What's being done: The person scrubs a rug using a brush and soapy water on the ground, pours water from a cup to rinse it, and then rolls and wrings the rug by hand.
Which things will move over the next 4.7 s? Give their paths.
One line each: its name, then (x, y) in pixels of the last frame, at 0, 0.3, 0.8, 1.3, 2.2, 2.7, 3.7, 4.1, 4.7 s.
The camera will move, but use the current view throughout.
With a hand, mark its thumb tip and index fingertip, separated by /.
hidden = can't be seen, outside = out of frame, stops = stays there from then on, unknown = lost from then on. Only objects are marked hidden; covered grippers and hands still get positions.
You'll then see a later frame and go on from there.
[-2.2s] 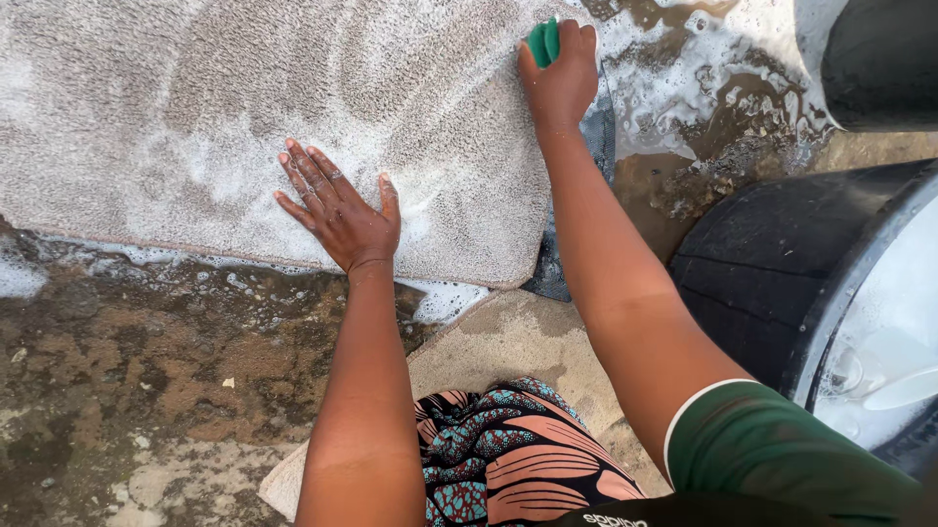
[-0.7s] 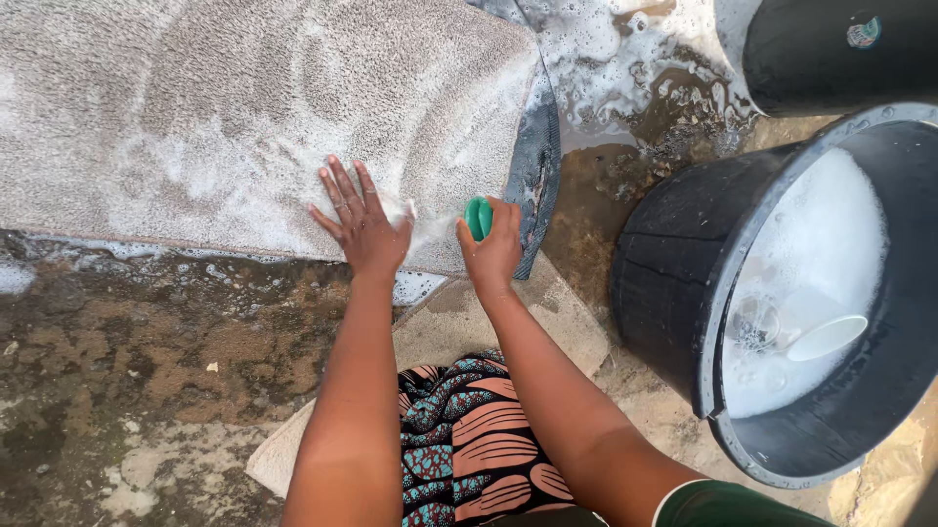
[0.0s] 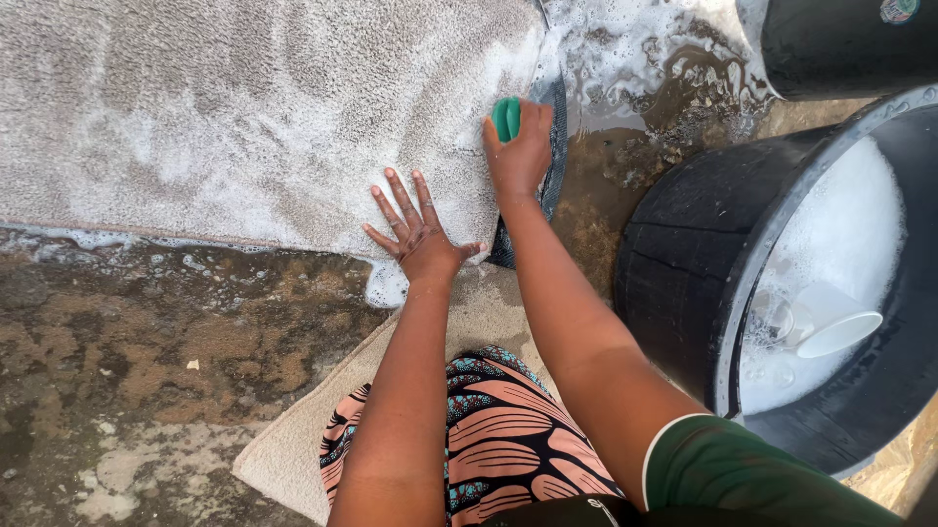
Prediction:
beige shaggy rug: (264, 110) (251, 112) (229, 115) (225, 99) (292, 75) (323, 96) (46, 296) outside outside
green scrub brush: (507, 120) (524, 74) (474, 183) (547, 232) (753, 242) (779, 230) stops
left hand: (484, 248)/(410, 167) (486, 249)/(412, 171) (483, 244)/(416, 169) (471, 271)/(416, 170) (431, 215)/(428, 197) (416, 221)/(414, 203) (152, 304)/(164, 289) outside unknown
right hand: (487, 117)/(519, 99) (505, 79)/(536, 58) (458, 192)/(482, 162) (531, 224)/(559, 207) (778, 230)/(753, 204) (734, 224)/(755, 207) (204, 213)/(128, 185) unknown

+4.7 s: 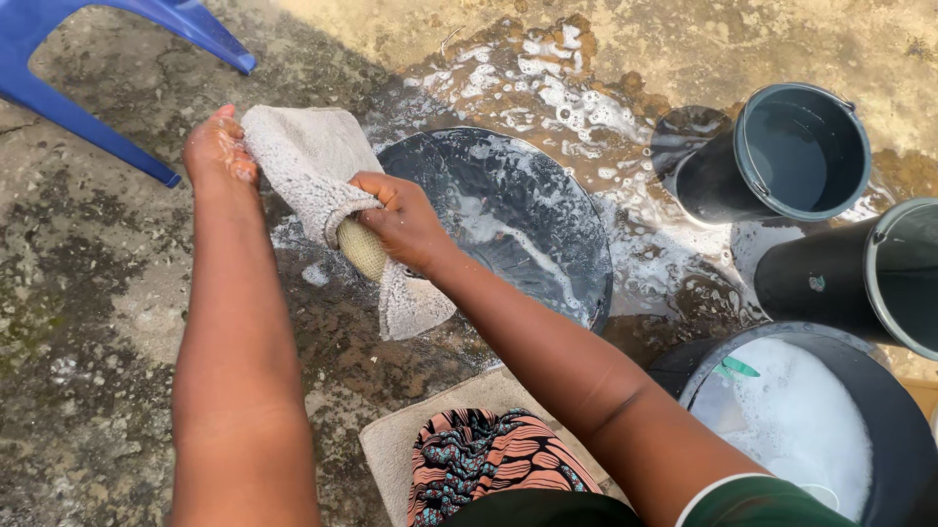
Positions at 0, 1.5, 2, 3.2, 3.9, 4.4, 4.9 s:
beige shaggy rug: (337, 205) (437, 216) (433, 207) (448, 194) (465, 202) (468, 211) (484, 219)
left hand: (244, 104)/(237, 70) (444, 311)/(440, 303) (408, 252)/(391, 219) (398, 236)/(367, 211) (385, 193)/(383, 176) (396, 214)/(382, 197) (447, 268)/(446, 252)
right hand: (353, 215)/(346, 211) (548, 265)/(545, 263) (491, 226)/(501, 209) (411, 184)/(405, 180) (409, 167)/(408, 167) (440, 216)/(441, 193) (439, 225)/(443, 211)

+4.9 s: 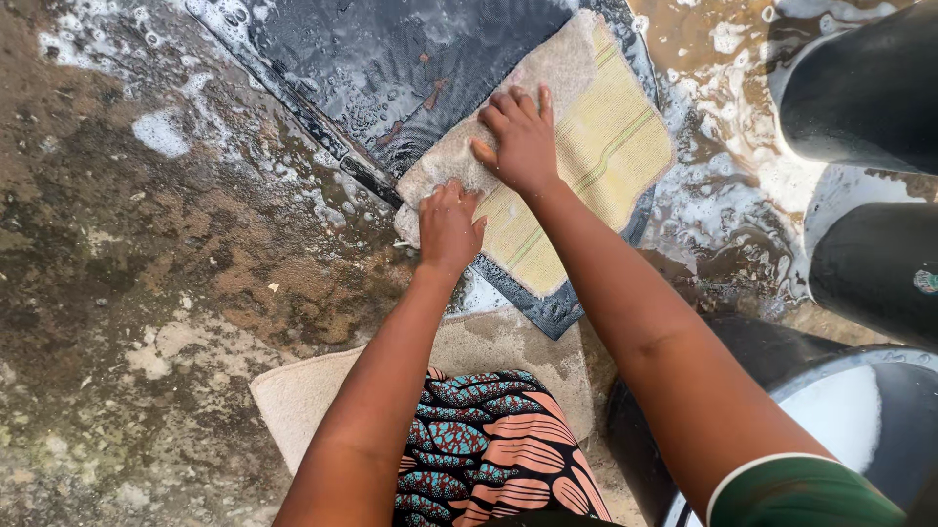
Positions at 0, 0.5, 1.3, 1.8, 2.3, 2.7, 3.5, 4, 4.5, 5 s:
beige shaggy rug: (550, 154) (571, 186) (582, 211) (562, 266) (554, 273) (546, 272) (535, 257) (532, 247) (522, 239) (529, 250)
left hand: (474, 218)/(477, 193) (501, 238)/(511, 203) (543, 290)/(562, 273) (544, 285)/(544, 270) (549, 272)/(539, 226) (540, 254)/(544, 225) (528, 229)/(533, 202) (527, 212)/(518, 181) (515, 239)/(502, 217) (514, 226)/(508, 221)
right hand: (476, 145)/(485, 121) (559, 143)/(563, 137) (645, 157)/(663, 138) (566, 316)/(569, 292) (500, 304)/(507, 289) (544, 226)/(562, 206) (555, 229)/(563, 215) (554, 198)/(567, 180) (516, 230)/(538, 207) (565, 211)/(562, 206)

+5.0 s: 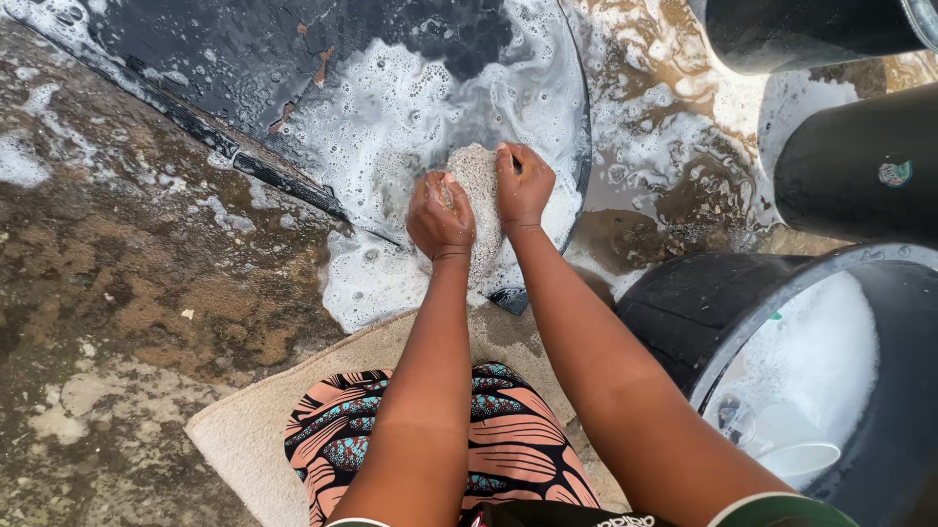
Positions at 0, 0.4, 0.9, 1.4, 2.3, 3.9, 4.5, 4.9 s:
beige shaggy rug: (473, 202) (485, 188) (485, 200) (484, 204) (430, 122) (285, 65) (265, 52) (286, 63)
left hand: (449, 178)/(444, 177) (453, 178)/(448, 178) (459, 174)/(446, 178) (456, 173)/(447, 177) (227, 113)/(286, 86) (415, 184)/(436, 177) (352, 202)/(350, 198) (345, 213)/(331, 196)
right hand: (498, 153)/(496, 151) (490, 190)/(530, 173) (497, 210)/(549, 167) (502, 231)/(544, 162) (513, 162)/(508, 139) outside (402, 190)/(377, 184) (483, 64)/(498, 23)

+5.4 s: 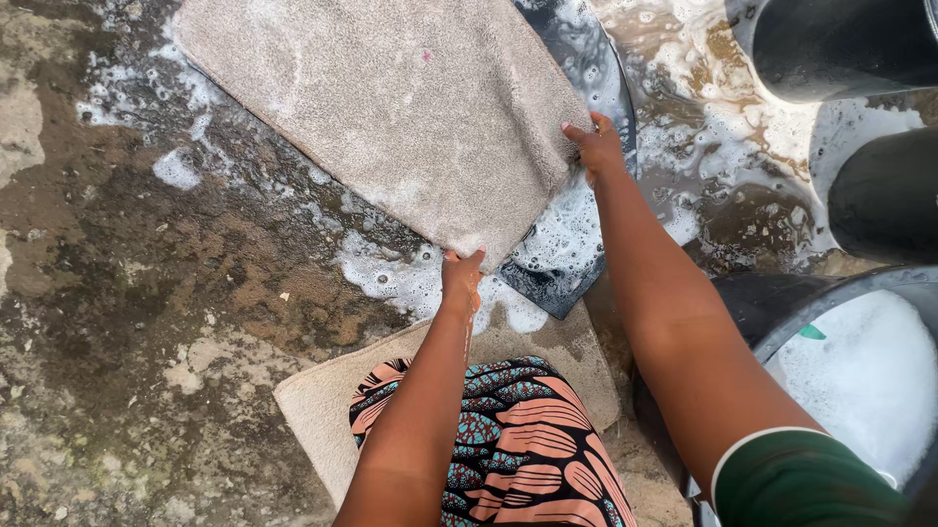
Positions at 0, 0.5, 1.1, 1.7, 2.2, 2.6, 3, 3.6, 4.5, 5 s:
beige shaggy rug: (403, 110) (445, 111) stops
white plastic cup: (840, 465) (840, 465) (840, 465) (824, 457) (808, 417) (775, 405) (745, 394) (716, 358) (440, 116) (413, 63)
left hand: (483, 248)/(469, 240) (505, 276)/(492, 261) (595, 313)/(597, 288) (698, 432)/(701, 396) (690, 436)/(704, 403) (691, 437)/(705, 410) (705, 436)/(715, 401) (593, 309)/(592, 292) (326, 55)/(278, 28) (351, 113)/(314, 89)
right hand: (565, 129)/(589, 115) (654, 78)/(671, 67) (804, 294)/(809, 283) (796, 458)/(829, 458) (788, 416)/(795, 425) (684, 382)/(693, 379) (736, 411)/(738, 392) (733, 376)/(723, 354) (468, 155)/(483, 154) (432, 109)/(448, 106)

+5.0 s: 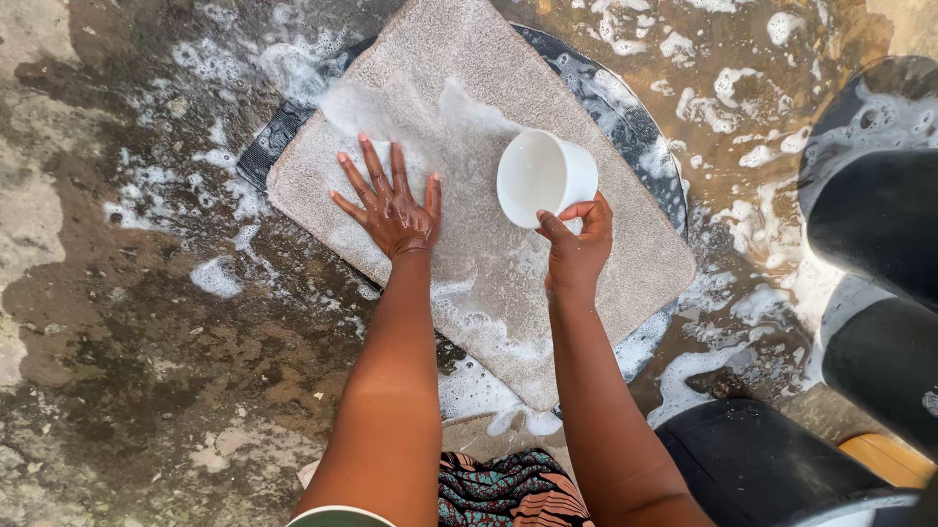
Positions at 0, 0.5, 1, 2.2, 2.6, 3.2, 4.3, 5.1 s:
beige shaggy rug: (476, 198) (476, 198) (476, 198) (476, 198) (476, 198) (476, 198) (535, 224) (545, 213)
green scrub brush: outside outside outside hidden outside (684, 463) (638, 243) (634, 155)
white plastic cup: (545, 179) (623, 184) (703, 385) outside stops
left hand: (434, 173)/(394, 137) (418, 147)/(371, 107) (544, 317)/(526, 261) (612, 501)/(597, 451) (586, 477)/(580, 442) (549, 369)/(531, 319) (530, 326)/(479, 235) (531, 322)/(481, 231)
right hand: (544, 213)/(567, 218) (597, 222)/(651, 190) (703, 424)/(698, 391) (758, 485)/(828, 471) outside (668, 401)/(671, 375) (603, 241)/(646, 223) (602, 157)/(652, 124)

